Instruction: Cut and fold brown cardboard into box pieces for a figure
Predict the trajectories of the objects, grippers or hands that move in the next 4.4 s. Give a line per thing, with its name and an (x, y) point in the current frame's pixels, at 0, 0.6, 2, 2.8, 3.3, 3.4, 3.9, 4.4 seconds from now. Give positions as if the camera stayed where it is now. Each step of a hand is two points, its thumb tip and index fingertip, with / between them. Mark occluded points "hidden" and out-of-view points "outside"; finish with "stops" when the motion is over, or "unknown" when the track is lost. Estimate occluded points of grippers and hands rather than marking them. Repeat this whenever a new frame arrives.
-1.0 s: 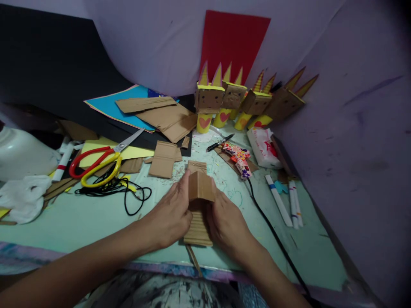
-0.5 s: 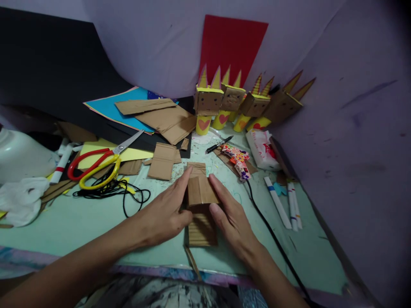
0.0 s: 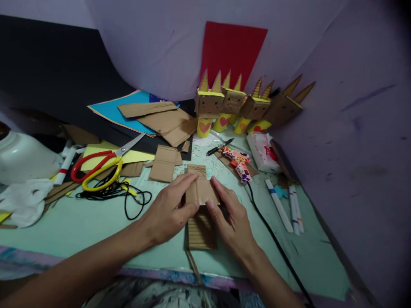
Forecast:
ribbed brown cardboard strip: (202, 225) (202, 225) (199, 208) (202, 208) stops
left hand: (198, 198)/(199, 175) (195, 189)/(199, 178) (198, 188)/(199, 175) (203, 193)/(202, 180) (205, 201)/(199, 177) (204, 201)/(198, 176) (203, 207)/(198, 174) (200, 199)/(195, 174)
right hand: (210, 202)/(211, 178) (211, 246)/(216, 204) (208, 202)/(218, 204) (204, 205)/(216, 199) (203, 210)/(212, 184) (202, 210)/(212, 181) (201, 209)/(212, 180) (203, 212)/(211, 176)

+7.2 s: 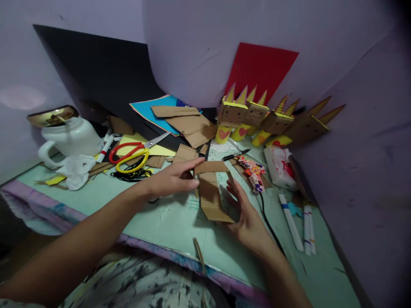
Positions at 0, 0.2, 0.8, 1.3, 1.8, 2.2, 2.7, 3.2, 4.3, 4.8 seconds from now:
creased brown cardboard strip: (211, 190) (215, 179) (224, 199) (230, 203) (227, 204) (220, 218) stops
ribbed brown cardboard strip: (213, 170) (213, 170) (213, 170) (211, 201) (199, 184) (217, 203) (222, 192) (220, 194) (220, 199) (218, 200)
left hand: (199, 184)/(205, 161) (195, 167)/(207, 171) (211, 199)/(223, 218) (216, 192)/(206, 183) (210, 182)/(212, 178) (224, 196)/(226, 201) (204, 202)/(219, 203) (197, 203)/(216, 198) (209, 183)/(217, 187) (202, 207)/(220, 202)
right hand: (217, 220)/(229, 179) (232, 210)/(234, 180) (244, 185)/(239, 184) (241, 182)/(244, 177) (230, 186)/(234, 176) (267, 185)/(261, 184) (240, 234)/(221, 205) (231, 226)/(216, 214) (245, 229)/(235, 217) (233, 224)/(218, 203)

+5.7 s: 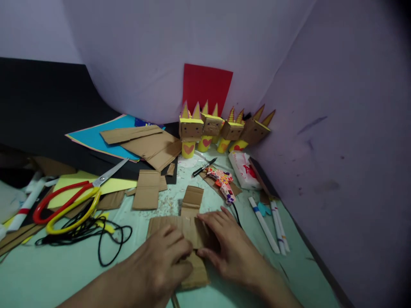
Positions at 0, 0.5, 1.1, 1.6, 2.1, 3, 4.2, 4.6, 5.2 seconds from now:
creased brown cardboard strip: (195, 268) (195, 268) (195, 268) (195, 268) (195, 268) (198, 261) (199, 246) (198, 241) (198, 243)
ribbed brown cardboard strip: (186, 230) (183, 214) (188, 230) (194, 218) (194, 218) (196, 221) (196, 222) (194, 217) (196, 221)
left hand: (178, 269)/(188, 276) (181, 255)/(200, 254) (176, 223)/(175, 211) (183, 217)/(176, 218) (191, 216)/(189, 212) (187, 212)/(195, 206) (192, 238)/(197, 205) (192, 232)/(196, 200) (192, 239)/(197, 203)
right hand: (201, 250)/(197, 219) (205, 229)/(204, 199) (196, 250)/(195, 209) (215, 228)/(214, 195) (213, 243)/(205, 212) (209, 267)/(210, 214) (213, 237)/(214, 242) (211, 232)/(213, 238) (209, 236)/(207, 228)

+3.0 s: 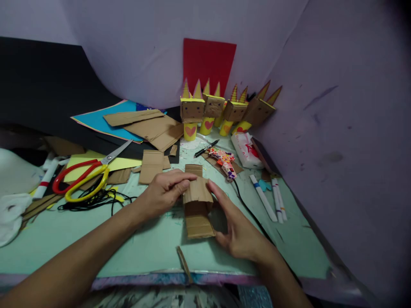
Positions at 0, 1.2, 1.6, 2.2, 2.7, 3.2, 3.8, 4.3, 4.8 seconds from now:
creased brown cardboard strip: (199, 222) (199, 207) (199, 204) (199, 206) (196, 206) (191, 207) (189, 206) (190, 205) (192, 204)
ribbed brown cardboard strip: (198, 191) (197, 191) (196, 187) (197, 190) (197, 191) (193, 195) (190, 191) (190, 194) (197, 189)
left hand: (189, 182)/(196, 179) (193, 202)/(199, 176) (193, 198)/(197, 173) (193, 205)/(198, 176) (191, 203)/(198, 177) (191, 206)/(198, 178) (188, 162)/(189, 154) (195, 177)/(196, 172) (196, 185)/(197, 175)
right hand: (210, 231)/(211, 184) (213, 203)/(214, 208) (212, 200)/(214, 205) (210, 203)/(208, 196) (204, 204)/(209, 199) (199, 208)/(192, 180) (199, 206)/(190, 184) (199, 204)/(191, 180) (199, 202)/(204, 171)

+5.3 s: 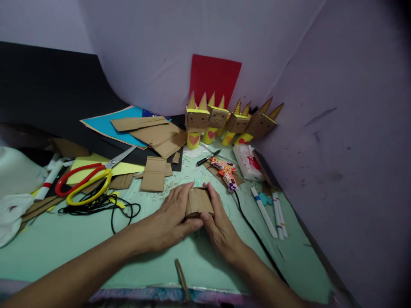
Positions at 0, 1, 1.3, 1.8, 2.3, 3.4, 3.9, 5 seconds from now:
creased brown cardboard strip: (197, 216) (194, 182) (199, 194) (201, 202) (200, 205) (198, 205) (199, 221) (201, 199)
ribbed brown cardboard strip: (199, 202) (193, 205) (194, 218) (202, 219) (201, 223) (200, 225) (197, 206) (201, 183)
left hand: (201, 220)/(196, 184) (189, 178)/(193, 169) (194, 194)/(199, 182) (194, 213)/(191, 183) (194, 214)/(194, 189) (195, 218)/(190, 186) (197, 228)/(188, 186) (199, 177)/(202, 164)
right hand: (201, 212)/(207, 182) (203, 186)/(198, 176) (200, 204)/(202, 193) (186, 227)/(203, 187) (206, 216)/(200, 187) (208, 213)/(204, 186) (191, 231)/(204, 185) (208, 176)/(200, 176)

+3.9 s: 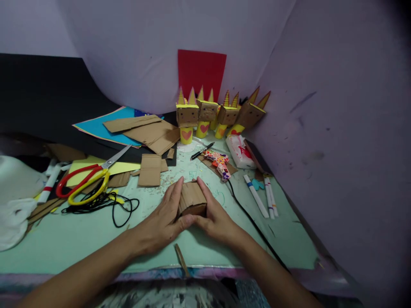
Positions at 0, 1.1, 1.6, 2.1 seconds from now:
creased brown cardboard strip: (194, 209) (194, 188) (195, 172) (172, 172)
ribbed brown cardboard strip: (191, 195) (193, 174) (182, 179) (191, 179)
left hand: (192, 214)/(182, 178) (189, 168)/(193, 156) (181, 164)/(186, 155) (167, 158)/(172, 167)
right hand: (186, 217)/(197, 176) (199, 167)/(192, 168) (187, 190)/(192, 164) (192, 186)/(200, 162)

